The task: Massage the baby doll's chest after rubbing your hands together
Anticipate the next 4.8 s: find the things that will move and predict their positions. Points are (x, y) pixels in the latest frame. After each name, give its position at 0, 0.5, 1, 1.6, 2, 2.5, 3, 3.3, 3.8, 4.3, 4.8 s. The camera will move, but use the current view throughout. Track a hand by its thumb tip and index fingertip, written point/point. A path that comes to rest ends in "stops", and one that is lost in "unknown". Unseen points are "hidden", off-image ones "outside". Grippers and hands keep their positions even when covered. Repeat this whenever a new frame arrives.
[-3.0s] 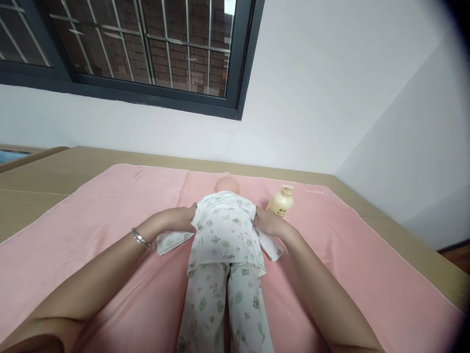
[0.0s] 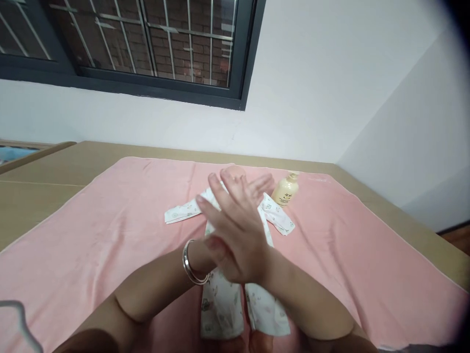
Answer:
baby doll in white patterned pajamas: (234, 240) (234, 240) (234, 240) (232, 228) (236, 228) stops
right hand: (207, 247)/(194, 200) (185, 263)/(215, 192) (253, 179)/(247, 151) (229, 193)/(228, 183) (230, 196)/(225, 185) (230, 200)/(223, 192) (230, 202)/(221, 193) (241, 191)/(247, 185) (240, 192)/(244, 184) (239, 197)/(240, 195) (242, 193)/(243, 183)

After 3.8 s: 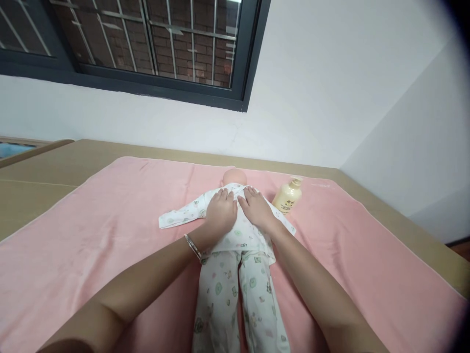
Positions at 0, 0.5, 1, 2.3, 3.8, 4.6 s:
left hand: (234, 201)/(233, 193) (231, 194)/(231, 192) (234, 203)/(231, 196) (234, 203)/(232, 205) (236, 198)/(234, 196) (235, 199)/(232, 195)
right hand: (240, 197)/(243, 189) (238, 203)/(239, 200) (241, 198)/(243, 187) (241, 198)/(241, 190) (242, 198)/(241, 201) (240, 202)/(240, 208)

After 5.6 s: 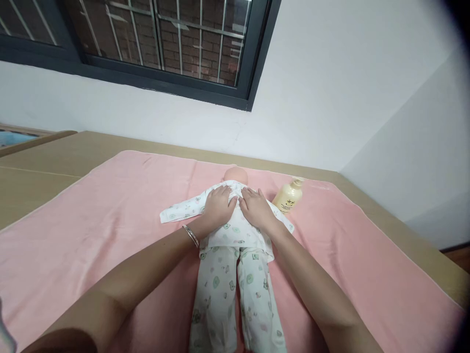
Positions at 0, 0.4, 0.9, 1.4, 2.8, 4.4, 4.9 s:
left hand: (235, 196)/(233, 189) (235, 196)/(237, 189) (243, 206)/(239, 196) (236, 193)/(234, 194) (233, 196)/(233, 187) unknown
right hand: (240, 199)/(239, 191) (240, 200)/(238, 197) (244, 195)/(241, 197) (238, 202)/(240, 203) (239, 197)/(242, 187) unknown

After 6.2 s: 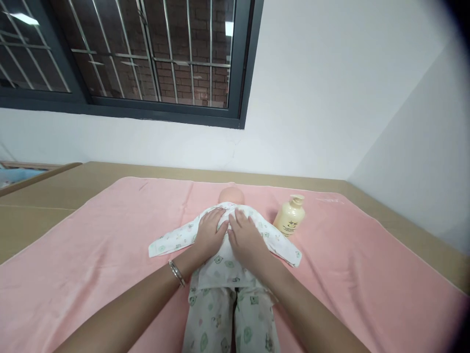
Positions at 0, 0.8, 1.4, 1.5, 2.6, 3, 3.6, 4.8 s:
left hand: (228, 219)/(229, 209) (270, 182)/(280, 190) (246, 199)/(265, 211) (233, 205)/(250, 214) (200, 216)/(235, 220) (215, 223)/(250, 227) (222, 240)/(246, 232) (224, 216)/(224, 205)
right hand: (234, 228)/(233, 210) (303, 197)/(294, 183) (296, 198)/(288, 198) (294, 200)/(286, 199) (171, 304)/(160, 260) (183, 314)/(203, 230) (219, 288)/(210, 230) (233, 222)/(236, 208)

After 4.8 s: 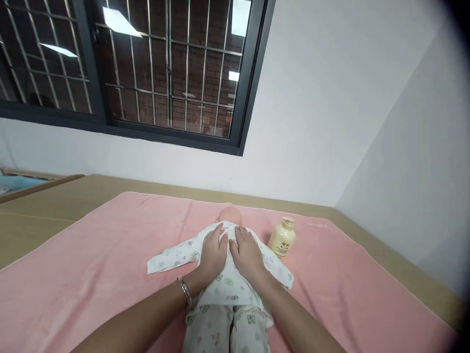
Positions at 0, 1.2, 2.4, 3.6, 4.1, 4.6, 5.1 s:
left hand: (224, 234)/(224, 224) (229, 241)/(233, 240) (229, 243)/(230, 235) (229, 242)/(232, 233) (229, 242)/(229, 230) (230, 243)/(230, 236) (229, 242)/(227, 233)

